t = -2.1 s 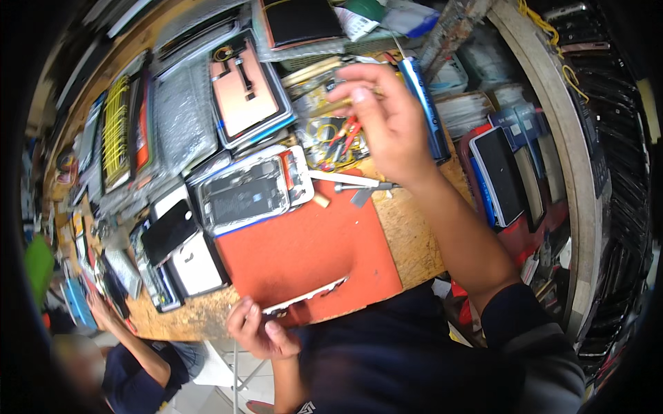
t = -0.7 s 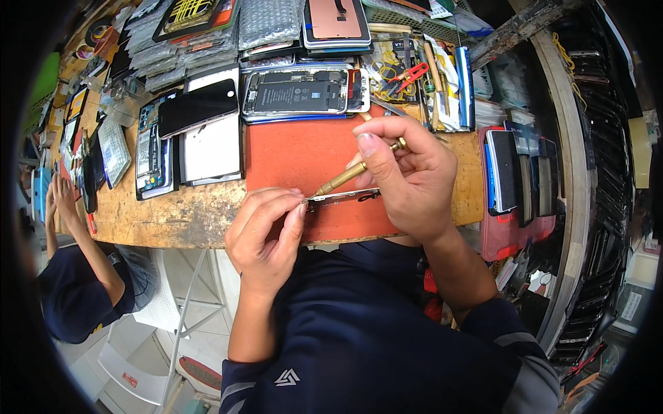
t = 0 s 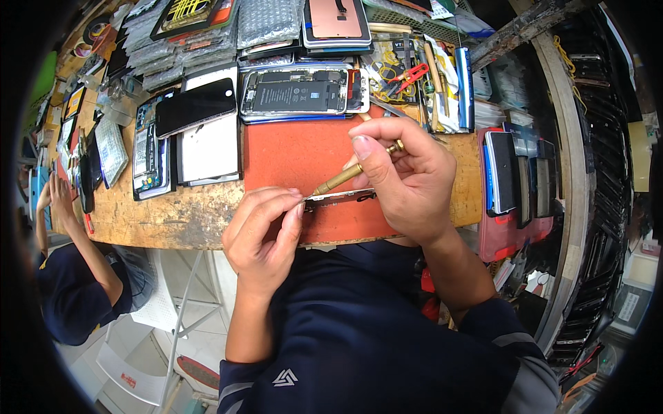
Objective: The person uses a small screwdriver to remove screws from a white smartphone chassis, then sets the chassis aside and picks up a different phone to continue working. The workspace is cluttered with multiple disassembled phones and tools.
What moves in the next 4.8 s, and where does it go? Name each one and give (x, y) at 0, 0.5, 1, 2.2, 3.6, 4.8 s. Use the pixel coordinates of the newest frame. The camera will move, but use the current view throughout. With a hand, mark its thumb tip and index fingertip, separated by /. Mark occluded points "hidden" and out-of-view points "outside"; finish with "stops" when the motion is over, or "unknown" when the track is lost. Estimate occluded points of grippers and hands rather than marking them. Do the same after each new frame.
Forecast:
white phone screen assembly: (338, 198) (336, 199) (337, 201) (336, 201) (336, 200) (314, 191)
left hand: (298, 204)/(295, 196) (297, 204)/(292, 197) (297, 206)/(293, 199) (295, 206)/(290, 200) (298, 201)/(291, 193) (181, 78)/(177, 65)
right hand: (355, 142)/(353, 138) (351, 149)/(350, 141) (353, 148)/(351, 144) (352, 150)/(350, 146) (356, 135)/(350, 130) (356, 191)/(358, 167)

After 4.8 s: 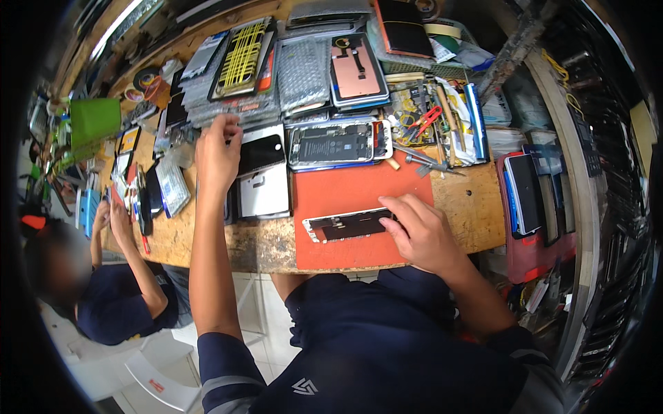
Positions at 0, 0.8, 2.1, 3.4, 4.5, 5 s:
brass precision screwdriver: hidden hidden hidden (431, 85) (404, 91) (427, 77)
crumpled white tissue: (457, 109) (457, 109) (457, 109) (457, 109) (457, 109) (419, 80)
left hand: (235, 132)/(231, 121) (240, 255)/(227, 240) (341, 268)/(350, 269) (346, 278)/(350, 281) (347, 308)/(344, 304) (363, 286)/(367, 277)
right hand: (386, 224)/(385, 204) (411, 207)/(415, 193) (419, 112)/(420, 98) (430, 92)/(430, 79) (411, 94)/(409, 76) (433, 77)/(428, 67)

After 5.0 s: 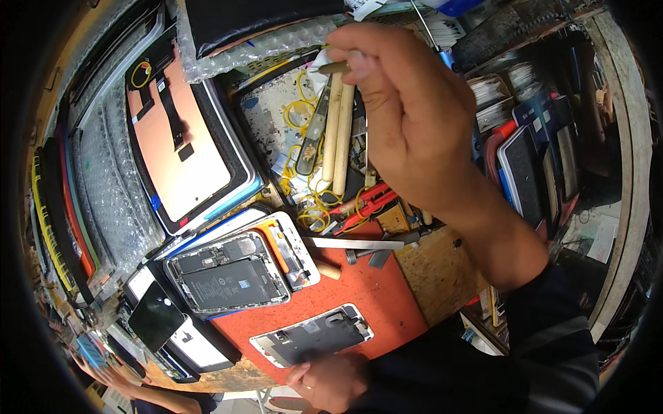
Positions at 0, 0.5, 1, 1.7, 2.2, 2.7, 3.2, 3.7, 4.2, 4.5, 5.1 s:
brass precision screwdriver: (340, 67) (337, 70) (334, 72) (310, 85) (336, 81) (332, 80) (332, 79) (306, 149) (380, 107) (395, 70) (424, 55)
crumpled white tissue: (321, 64) (318, 80) (317, 83) (324, 58) stops
right hand: (356, 60)/(338, 39) (349, 73)/(328, 58) (360, 81)/(330, 56) (323, 92)/(303, 72) (356, 64)/(340, 40) (357, 68)/(339, 34) (358, 71)/(339, 29) (315, 152)/(273, 94) (339, 137)/(333, 130) (337, 105)/(338, 99) (393, 73)/(379, 45)

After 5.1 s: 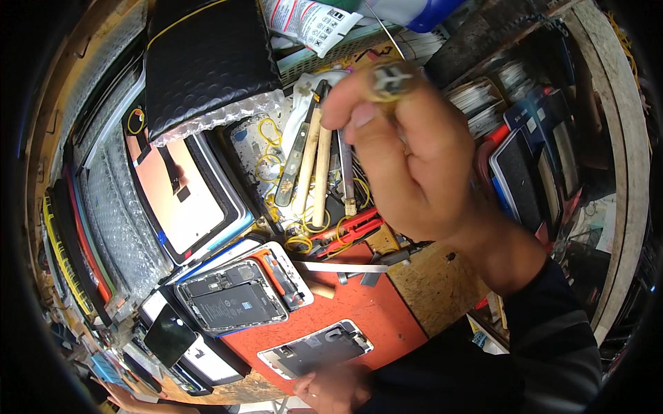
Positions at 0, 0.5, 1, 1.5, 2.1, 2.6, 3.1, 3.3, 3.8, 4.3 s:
brass precision screwdriver: (387, 85) (349, 106) (389, 91) (439, 75) outside outside (288, 15) (285, 61) (284, 148) (328, 147)
crumpled white tissue: (316, 83) (316, 83) (316, 83) (371, 85) outside outside outside stops
pale wooden-handled pick: (308, 162) (279, 156) (275, 159) (275, 159) (275, 159) (275, 159) (275, 159) (275, 159) (251, 189) (260, 202)
pale wooden-handled blade tool: (321, 176) (299, 130) (294, 160) (294, 160) (294, 160) (294, 160) (294, 160) (294, 160) hidden hidden
brown wooden-handled tool: hidden hidden (369, 133) (369, 133) (369, 133) (369, 133) (369, 133) (335, 104) (276, 153) (289, 153)
left hand: (356, 379)/(355, 376) (353, 379)/(352, 373) (341, 377)/(341, 377) (321, 374)/(326, 373) (329, 366)/(338, 368) (328, 367)/(336, 371) (335, 365)/(343, 366) (330, 366)/(337, 367) stops
right hand: (358, 109)/(343, 82) (360, 125)/(336, 109) (418, 200)/(410, 182) (421, 75)/(415, 47) (394, 155)/(384, 139) outside (355, 141)/(370, 110) (363, 138)/(359, 118) (285, 173)/(312, 139) (372, 150)/(361, 142)

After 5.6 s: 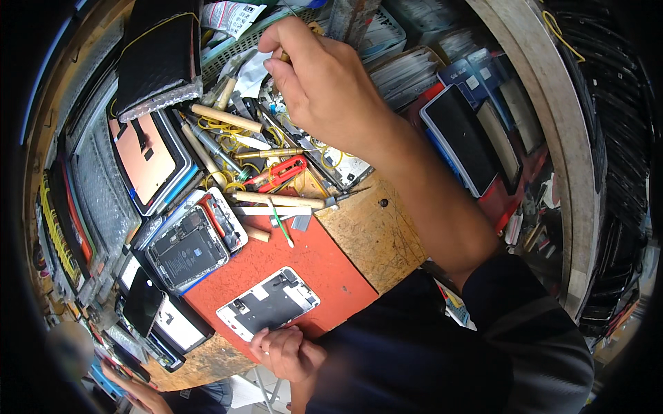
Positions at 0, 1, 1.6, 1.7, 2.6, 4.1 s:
brass precision screwdriver: (281, 54) (241, 327) (245, 331) (245, 331) hidden hidden
metal tweezers: (306, 155) (306, 155) (306, 155) (306, 155) (306, 155) (285, 163)
left hand: (291, 338)/(299, 334) (252, 329)/(245, 334) (256, 328)/(250, 334) (256, 327)/(250, 333) (174, 289)/(175, 291) (248, 145)/(272, 133)
right hand: (268, 65)/(275, 48) (239, 315)/(216, 308) (242, 316)/(216, 316) (242, 316)/(216, 317) (257, 350)/(234, 339) (266, 341)/(261, 333)

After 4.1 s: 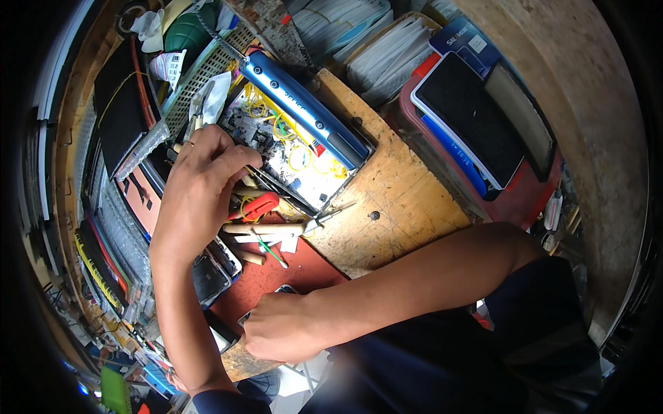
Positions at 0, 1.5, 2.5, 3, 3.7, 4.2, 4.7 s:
metal tweezers: (271, 183) (218, 131) hidden hidden hidden hidden hidden
left hand: (231, 175)/(248, 159) (165, 244)/(160, 239) (168, 357)/(169, 355) (118, 296)/(121, 295) (121, 291)/(122, 298) (126, 302)/(127, 306) (126, 297)/(128, 300)
right hand: (281, 345)/(277, 338) (276, 342)/(273, 334) (292, 359)/(275, 356) (285, 352)/(270, 348) (276, 346)/(272, 350) stops

